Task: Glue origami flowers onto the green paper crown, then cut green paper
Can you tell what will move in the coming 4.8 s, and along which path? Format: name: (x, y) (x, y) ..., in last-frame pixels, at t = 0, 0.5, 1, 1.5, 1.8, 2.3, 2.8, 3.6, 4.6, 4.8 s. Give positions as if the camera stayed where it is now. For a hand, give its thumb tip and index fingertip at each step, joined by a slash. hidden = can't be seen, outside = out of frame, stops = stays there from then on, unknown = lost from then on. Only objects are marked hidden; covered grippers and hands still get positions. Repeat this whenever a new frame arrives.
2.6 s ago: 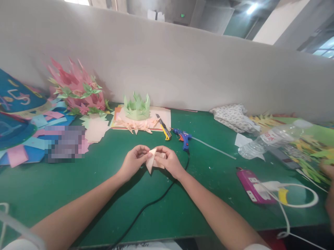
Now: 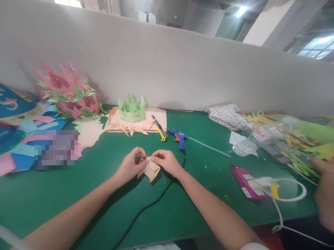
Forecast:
peach folded origami paper: (150, 169) (151, 168) (151, 172) (150, 168) (149, 169) (151, 165) (148, 162) (146, 165) (144, 162) (145, 167)
left hand: (149, 161)/(145, 157) (150, 160)/(144, 155) (151, 164)/(144, 154) (150, 163)/(145, 155) (149, 164)/(145, 157) (149, 158)/(145, 154) (151, 156)/(145, 150) (150, 157)/(144, 151) (146, 154)/(140, 151) (148, 160)/(144, 153)
right hand: (150, 159)/(151, 159) (151, 157)/(152, 158) (150, 161)/(151, 161) (153, 160)/(155, 159) (155, 160)/(153, 159) (157, 155)/(155, 159) (155, 157)/(154, 159) (155, 159)/(155, 160) (155, 154)/(156, 154) (150, 160)/(151, 158)

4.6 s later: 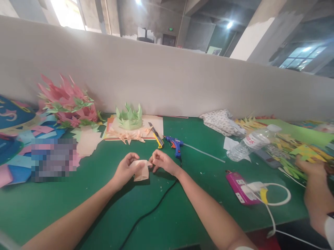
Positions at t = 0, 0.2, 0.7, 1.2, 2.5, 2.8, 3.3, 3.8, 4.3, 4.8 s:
peach folded origami paper: (141, 170) (143, 175) (147, 169) (147, 172) (143, 162) (143, 160) (144, 160) stops
left hand: (143, 162)/(138, 159) (146, 168)/(142, 162) (145, 166)/(142, 159) (148, 168)/(148, 168) (146, 166)/(139, 154) (147, 165)/(141, 159) (146, 165)/(139, 156) (147, 167)/(143, 165) stops
right hand: (152, 162)/(153, 162) (147, 168)/(148, 166) (152, 163)/(153, 165) (149, 165)/(154, 170) (150, 166)/(152, 164) (149, 164)/(148, 162) (148, 164)/(148, 164) stops

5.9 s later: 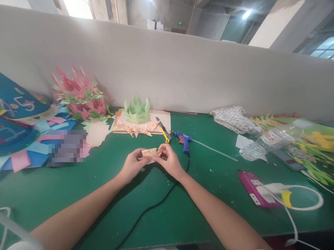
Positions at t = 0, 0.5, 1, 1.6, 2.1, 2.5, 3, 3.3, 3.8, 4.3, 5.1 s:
peach folded origami paper: (149, 155) (149, 155) (149, 154) (150, 155) (154, 159) (155, 159) (156, 158) (156, 159) (156, 160) (156, 160) (150, 159)
left hand: (152, 157)/(149, 153) (151, 157)/(149, 152) (152, 155)/(149, 152) (149, 156)/(144, 148) (153, 161)/(149, 154) (153, 160)/(149, 156) (151, 157)/(147, 156) (152, 159)/(147, 158) (151, 155)/(147, 159) (154, 159)/(150, 161) (148, 153)/(141, 149)
right hand: (154, 157)/(158, 151) (154, 156)/(158, 158) (154, 155)/(157, 157) (158, 156)/(157, 146) (154, 162)/(154, 148) (153, 164)/(153, 150) (155, 161)/(154, 149) (154, 162)/(154, 149) (155, 161)/(157, 149) (155, 159)/(156, 151) (159, 159)/(152, 154)

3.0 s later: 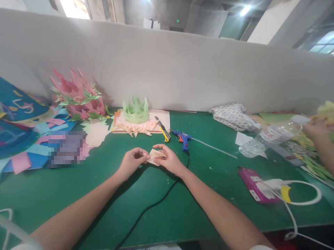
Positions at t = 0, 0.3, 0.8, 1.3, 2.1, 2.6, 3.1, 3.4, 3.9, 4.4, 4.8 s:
left hand: (150, 156)/(147, 156) (152, 158)/(147, 157) (151, 154)/(147, 158) (154, 158)/(150, 160) (147, 152)/(140, 149) (149, 156)/(147, 154) (151, 158)/(151, 157) (151, 158)/(149, 156) (149, 156)/(144, 150) (148, 159)/(146, 154) (149, 158)/(145, 152)
right hand: (154, 160)/(154, 149) (154, 161)/(154, 149) (155, 160)/(156, 149) (154, 158)/(155, 150) (158, 158)/(151, 153) (154, 157)/(154, 156) (155, 156)/(155, 156) (155, 156)/(155, 156) (154, 156)/(153, 153) (155, 155)/(152, 155) (155, 157)/(154, 156)

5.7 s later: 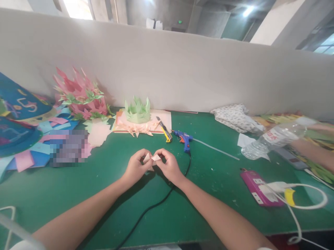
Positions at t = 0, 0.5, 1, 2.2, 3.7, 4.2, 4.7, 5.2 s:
left hand: (152, 159)/(152, 160) (149, 152)/(148, 155) (152, 154)/(152, 155) (151, 154)/(148, 148) (152, 159)/(147, 149) (152, 157)/(147, 149) (152, 155)/(148, 150) (152, 156)/(150, 151)
right hand: (156, 158)/(155, 159) (157, 158)/(155, 151) (157, 157)/(151, 154) (157, 159)/(153, 161) (157, 158)/(157, 160) (156, 159)/(155, 158) (157, 154)/(153, 157) (156, 156)/(155, 160)

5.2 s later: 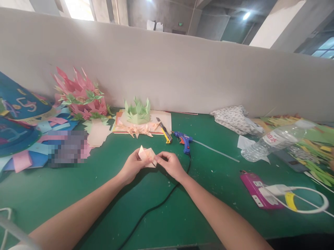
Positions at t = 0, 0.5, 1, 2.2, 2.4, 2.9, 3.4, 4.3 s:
peach folded origami paper: (148, 157) (150, 160) (152, 157) (150, 165) stops
left hand: (152, 157)/(149, 152) (150, 154)/(149, 152) (149, 154)/(148, 153) (153, 158)/(152, 160) stops

